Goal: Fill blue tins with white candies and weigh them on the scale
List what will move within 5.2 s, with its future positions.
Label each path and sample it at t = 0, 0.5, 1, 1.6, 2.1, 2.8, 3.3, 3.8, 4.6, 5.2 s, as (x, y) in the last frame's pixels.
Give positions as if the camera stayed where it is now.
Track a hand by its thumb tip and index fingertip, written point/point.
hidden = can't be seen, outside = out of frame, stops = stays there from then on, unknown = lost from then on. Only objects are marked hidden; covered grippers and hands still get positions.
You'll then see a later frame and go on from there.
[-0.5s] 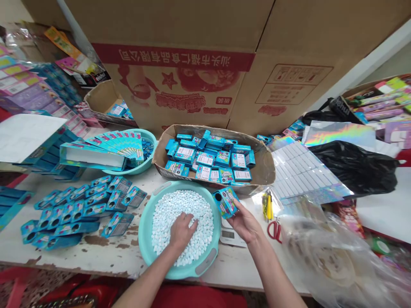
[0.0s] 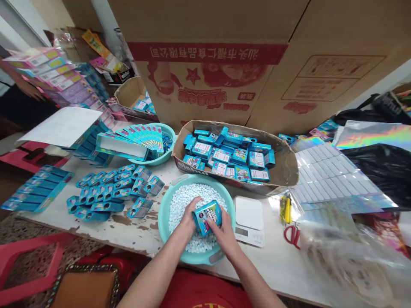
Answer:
blue candy tin: (208, 217) (215, 210) (214, 217) (209, 216) (213, 217) (212, 214) (217, 215) (229, 212) (210, 215) (209, 216)
handful of white candies: hidden (200, 210) (199, 203) (199, 203) (203, 207) hidden hidden hidden (199, 203) (192, 199)
left hand: (203, 196)/(201, 200) (201, 196)/(202, 200) (200, 188)/(201, 194) (202, 185)/(200, 191) (206, 188)/(205, 192) (206, 187)/(206, 189) (199, 184)/(200, 187) unknown
right hand: (210, 217)/(216, 203) (209, 218)/(215, 201) (209, 218)/(214, 209) (205, 217)/(210, 208) (207, 220)/(211, 210) (207, 217)/(212, 208) (214, 220)/(219, 209) (228, 219)/(232, 208) (208, 216)/(211, 209) unknown

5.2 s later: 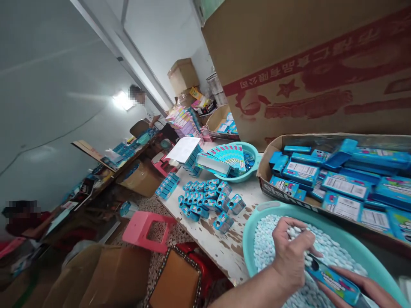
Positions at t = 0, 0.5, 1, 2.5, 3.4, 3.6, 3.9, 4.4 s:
blue candy tin: (329, 273) (328, 275) (330, 274) outside outside outside outside outside
handful of white candies: (294, 233) hidden hidden hidden (295, 243) (295, 247) (298, 249) (339, 254)
left hand: (310, 229)/(302, 224) (309, 222)/(302, 221) (317, 224)/(311, 223) (334, 278)/(329, 280) (298, 221)/(298, 232) (301, 227)/(302, 238) (302, 231)/(303, 240) (347, 222)/(341, 240)

